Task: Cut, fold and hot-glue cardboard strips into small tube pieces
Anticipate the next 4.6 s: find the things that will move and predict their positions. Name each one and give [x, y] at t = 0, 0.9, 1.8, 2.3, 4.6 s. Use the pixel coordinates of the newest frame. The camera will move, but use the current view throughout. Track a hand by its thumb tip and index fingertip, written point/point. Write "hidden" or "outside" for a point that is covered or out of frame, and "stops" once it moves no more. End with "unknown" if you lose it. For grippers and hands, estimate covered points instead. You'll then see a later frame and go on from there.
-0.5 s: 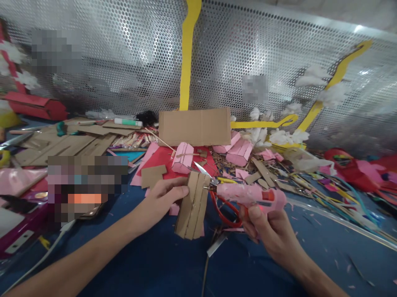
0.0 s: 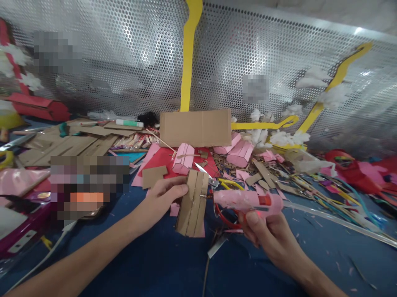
scored brown cardboard tube: [193, 204] [188, 190] [189, 185] [191, 184] [180, 178]
pink hot glue gun: [246, 202] [241, 210] [242, 212] [244, 206] hidden
left hand: [189, 186]/[197, 185] [184, 177]/[190, 182] [183, 172]/[188, 178] [186, 174]/[190, 177] [176, 169]/[179, 169]
right hand: [244, 211]/[247, 232] [241, 220]/[253, 245] [241, 224]/[249, 244] [242, 216]/[232, 211] unknown

